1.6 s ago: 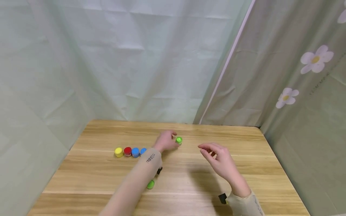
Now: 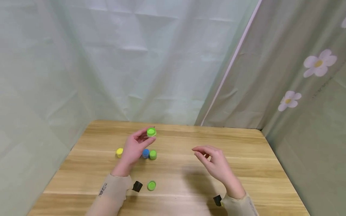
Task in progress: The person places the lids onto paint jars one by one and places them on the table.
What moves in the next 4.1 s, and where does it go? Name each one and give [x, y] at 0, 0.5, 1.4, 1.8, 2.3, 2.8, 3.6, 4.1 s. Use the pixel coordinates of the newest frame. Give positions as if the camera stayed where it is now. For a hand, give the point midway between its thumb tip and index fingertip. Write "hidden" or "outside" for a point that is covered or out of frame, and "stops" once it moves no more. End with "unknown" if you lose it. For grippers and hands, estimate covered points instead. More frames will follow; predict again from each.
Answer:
small green paint jar: [151, 133] [143, 134] [146, 136] [145, 137] [147, 138] [147, 139] [152, 140] [164, 146]
green jar lid: [151, 185] [151, 185] [151, 185] [151, 185] [154, 190] [162, 187] [179, 162] [187, 145]
left hand: [149, 134] [137, 132] [138, 135] [137, 135] [139, 136] [140, 137] [145, 139] [156, 146]
right hand: [188, 153] [170, 158] [145, 187] [143, 187] [146, 194] [151, 190] [170, 165] [176, 144]

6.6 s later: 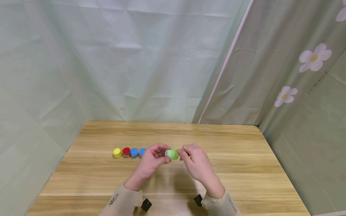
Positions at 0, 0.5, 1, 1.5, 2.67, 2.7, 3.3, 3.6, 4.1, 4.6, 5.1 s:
small green paint jar: [169, 154] [165, 150] [166, 151] [168, 153] [168, 152] [168, 152] [170, 152] [171, 153] [171, 152] [159, 143] [159, 149]
green jar lid: [175, 154] [171, 150] [171, 151] [174, 152] [175, 151] [175, 151] [176, 150] [177, 150] [176, 149] [160, 139] [159, 145]
left hand: [165, 154] [161, 150] [161, 151] [164, 153] [163, 151] [163, 151] [166, 152] [167, 153] [166, 152] [156, 142] [154, 147]
right hand: [173, 155] [167, 150] [165, 152] [168, 154] [166, 155] [166, 155] [169, 154] [170, 153] [169, 151] [185, 138] [189, 143]

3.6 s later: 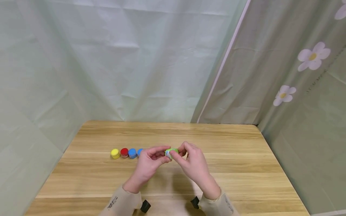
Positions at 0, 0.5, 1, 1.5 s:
small green paint jar: [169, 154] [168, 153] [157, 144] [157, 149]
green jar lid: [175, 151] [174, 150] [157, 140] [157, 146]
left hand: [164, 154] [163, 152] [153, 143] [152, 148]
right hand: [168, 154] [167, 152] [183, 139] [187, 143]

